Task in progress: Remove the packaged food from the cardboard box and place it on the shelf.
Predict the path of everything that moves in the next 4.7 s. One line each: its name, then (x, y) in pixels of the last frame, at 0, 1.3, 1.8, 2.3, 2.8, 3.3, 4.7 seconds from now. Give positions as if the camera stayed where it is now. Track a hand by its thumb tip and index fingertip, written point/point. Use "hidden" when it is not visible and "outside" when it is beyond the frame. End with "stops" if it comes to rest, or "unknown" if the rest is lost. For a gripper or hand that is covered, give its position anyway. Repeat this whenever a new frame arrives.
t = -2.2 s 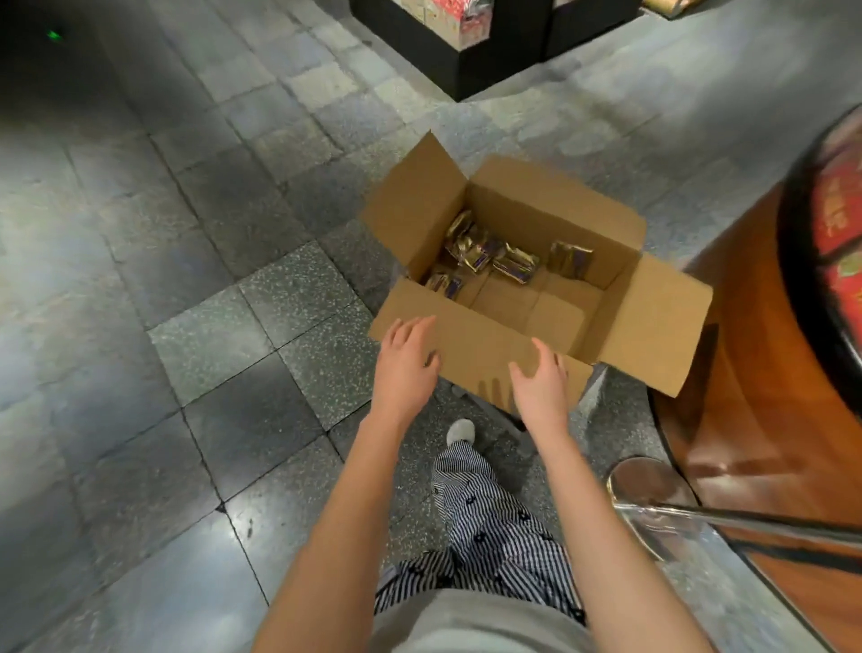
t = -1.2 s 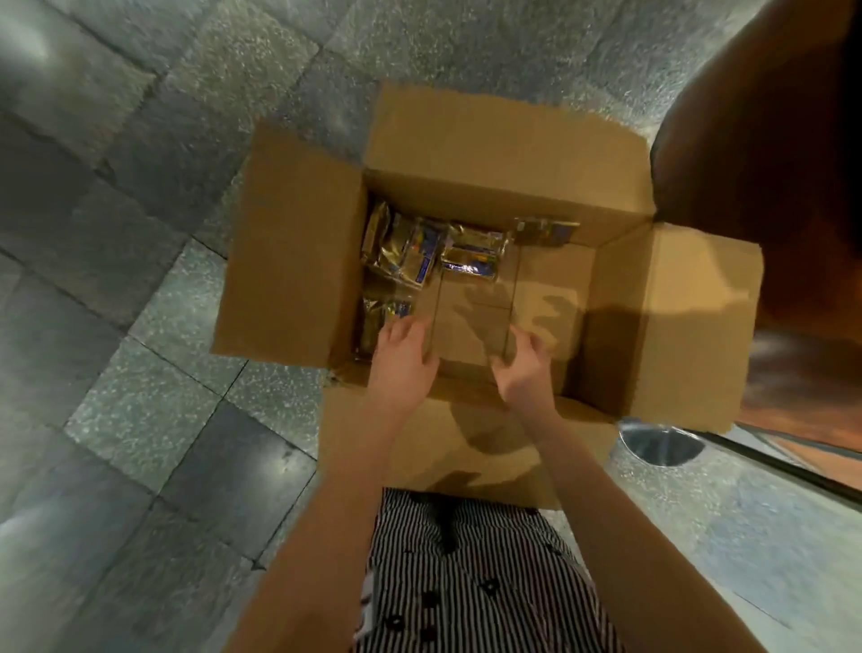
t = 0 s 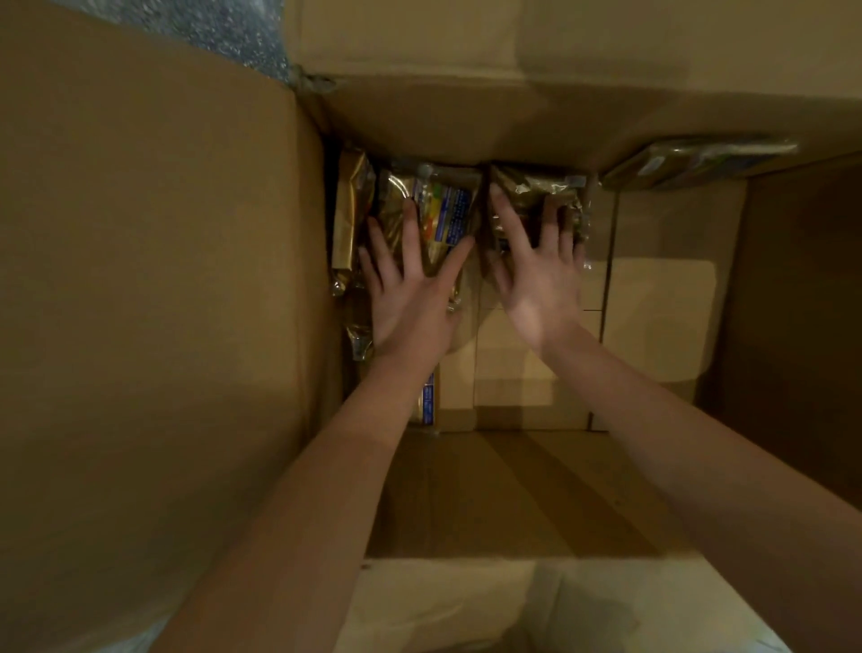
tan wrapped toast packet: (428, 222) outside hidden hidden outside outside outside
tan wrapped toast packet: (539, 215) outside hidden hidden outside outside outside

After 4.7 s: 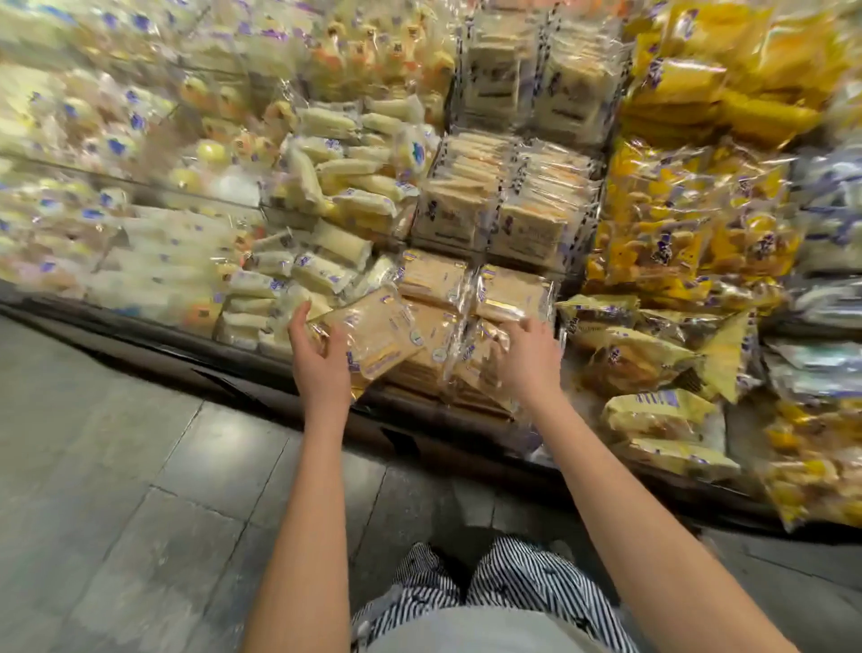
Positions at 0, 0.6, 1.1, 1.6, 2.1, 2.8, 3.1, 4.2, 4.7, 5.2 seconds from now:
tan wrapped toast packet: (370, 335) (387, 317) (440, 273) (449, 277) (442, 275) (442, 275) (442, 275) hidden hidden hidden
left hand: (339, 321)/(310, 300) (358, 294)/(336, 269) (421, 238)/(408, 204) (474, 272)/(438, 243) (468, 266)/(441, 233) (587, 440)/(595, 399) (768, 601)/(795, 553) outside unknown
right hand: (496, 347)/(501, 331) (509, 386)/(479, 333) (517, 290)/(559, 245) (550, 261)/(570, 234) (554, 275)/(574, 254) (654, 546)/(696, 537) outside unknown

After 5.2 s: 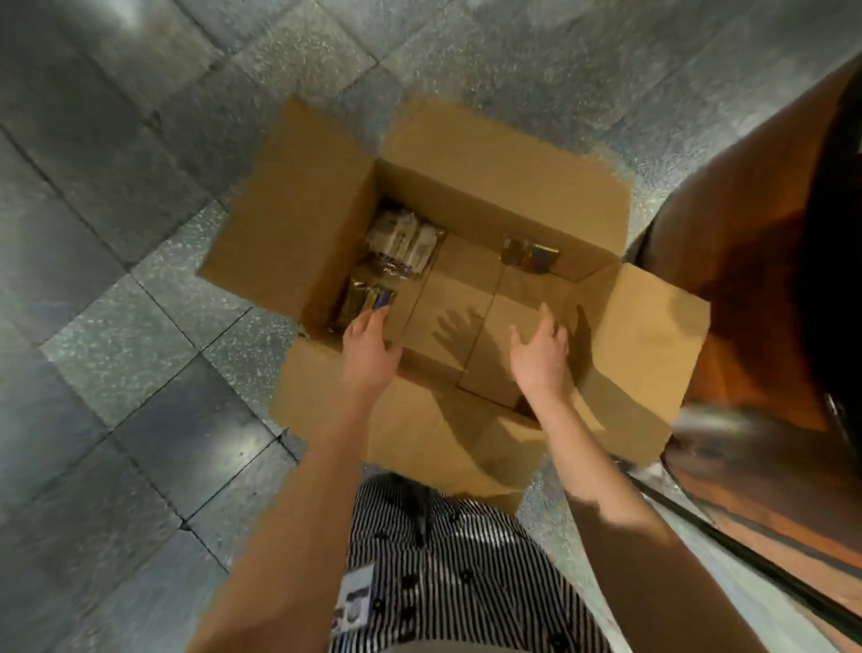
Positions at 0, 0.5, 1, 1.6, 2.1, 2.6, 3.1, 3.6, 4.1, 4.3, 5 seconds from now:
tan wrapped toast packet: (364, 304) (364, 304) (372, 300) (389, 286) (380, 272) (344, 319) (284, 633) outside outside outside outside
tan wrapped toast packet: (529, 254) (529, 254) (526, 256) (509, 271) (479, 297) (427, 290) (389, 495) outside outside outside outside
left hand: (396, 341)/(382, 306) (396, 322)/(374, 293) (390, 323)/(372, 282) (401, 303)/(386, 265) (385, 276)/(378, 247) (324, 318)/(329, 282) outside outside outside outside outside
right hand: (516, 325)/(549, 305) (525, 265)/(555, 242) (528, 250)/(538, 257) (506, 276)/(519, 264) (487, 302)/(489, 289) (445, 306)/(443, 284) (421, 506)/(400, 490) outside outside outside outside

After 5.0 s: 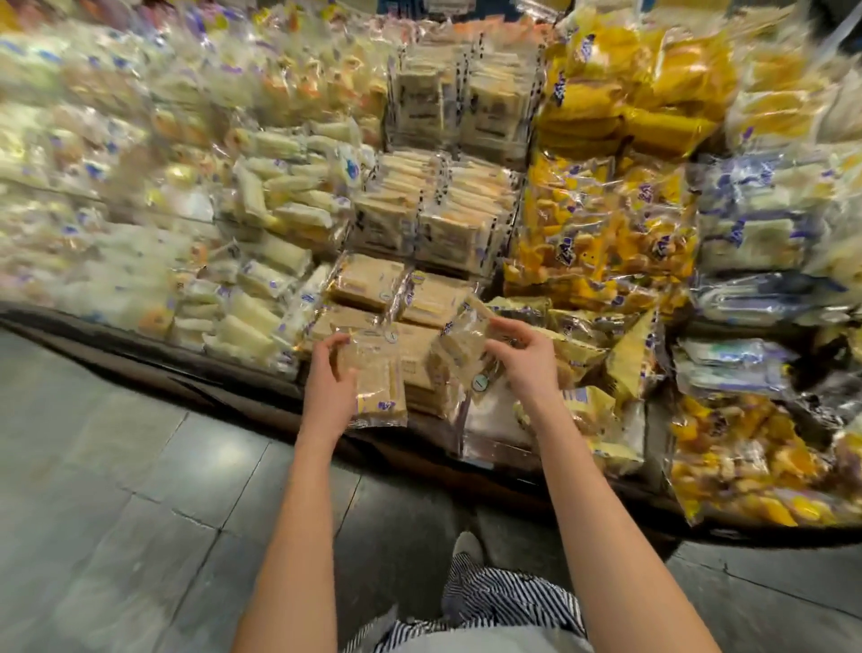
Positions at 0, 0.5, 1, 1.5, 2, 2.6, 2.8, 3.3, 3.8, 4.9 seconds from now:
tan wrapped toast packet: (370, 381) (347, 351) (339, 329) (338, 334) (341, 333) (341, 333) (341, 333) hidden hidden hidden
tan wrapped toast packet: (470, 345) (433, 298) (439, 295) (440, 294) (440, 294) (440, 294) (440, 294) hidden hidden hidden
left hand: (351, 367)/(348, 333) (330, 340)/(340, 304) (305, 309)/(348, 287) (366, 331)/(379, 308) (364, 320)/(377, 300) (558, 391)/(575, 359) (707, 534)/(740, 492) outside unknown
right hand: (485, 342)/(489, 319) (458, 288)/(435, 274) (413, 293)/(425, 279) (418, 339)/(435, 328) (421, 333)/(453, 322) (637, 492)/(674, 497) (786, 645)/(838, 650) outside unknown

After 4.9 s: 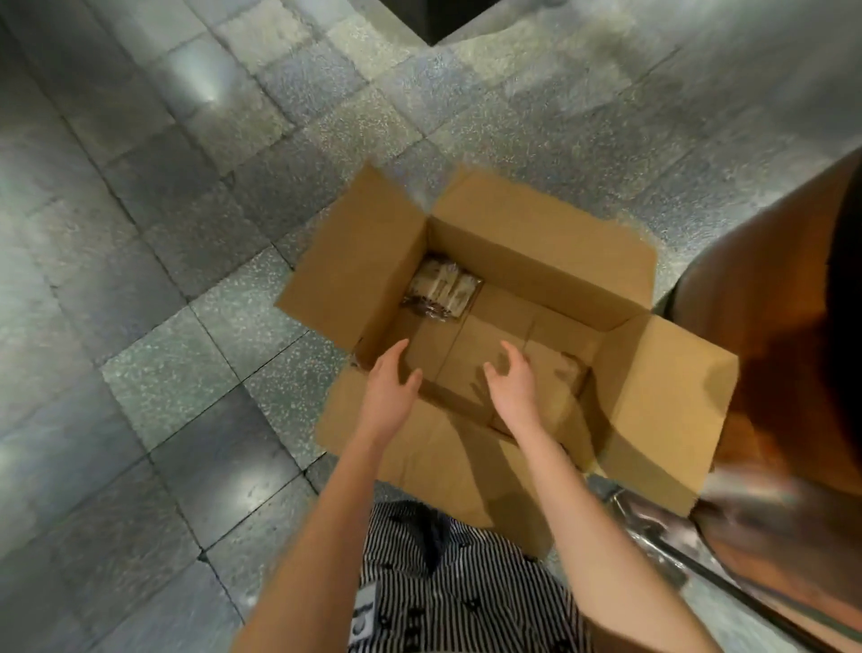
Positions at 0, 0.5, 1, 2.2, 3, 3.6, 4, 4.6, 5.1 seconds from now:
tan wrapped toast packet: (431, 284) (431, 284) (431, 284) (410, 307) (419, 340) (417, 329) (372, 351) outside outside
tan wrapped toast packet: (459, 294) (459, 294) (460, 294) (468, 331) (465, 372) (470, 364) (486, 361) (278, 529) outside
left hand: (419, 369)/(403, 336) (436, 324)/(428, 306) (435, 302)/(422, 290) (410, 311)/(403, 316) (408, 349)/(410, 333) (406, 338)/(406, 317) (359, 370)/(351, 345) outside outside
right hand: (487, 360)/(502, 337) (483, 303)/(490, 286) (463, 294)/(476, 282) (484, 343)/(487, 336) (463, 373)/(492, 361) (471, 368)/(487, 339) (495, 359)/(504, 323) (286, 529)/(249, 482) outside

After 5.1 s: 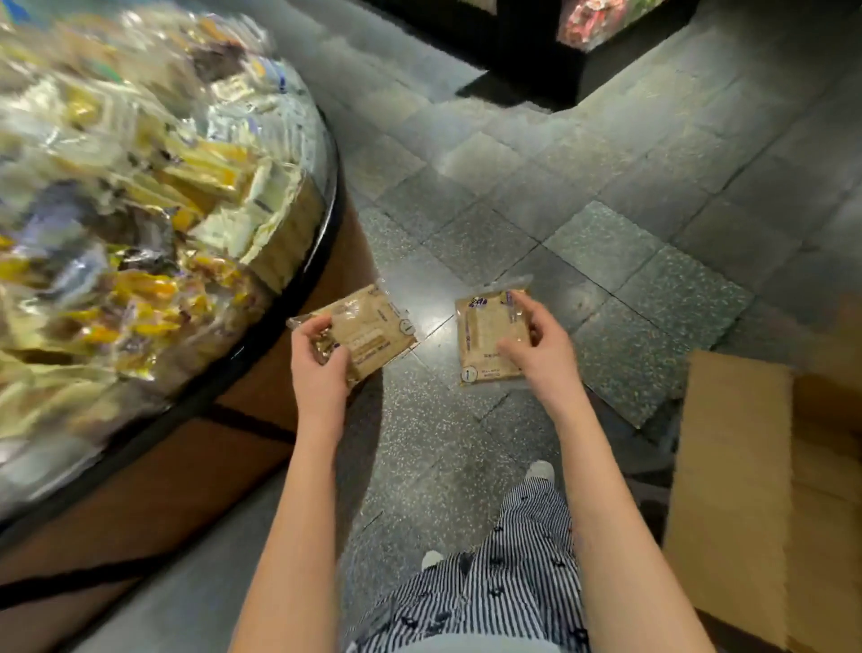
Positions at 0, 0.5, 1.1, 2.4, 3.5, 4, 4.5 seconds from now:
tan wrapped toast packet: (361, 333) outside outside outside outside stops
tan wrapped toast packet: (493, 335) (162, 427) outside outside stops
left hand: (343, 350)/(332, 320) outside outside outside outside outside outside
right hand: (504, 346)/(508, 292) (176, 424)/(151, 377) outside outside outside outside outside

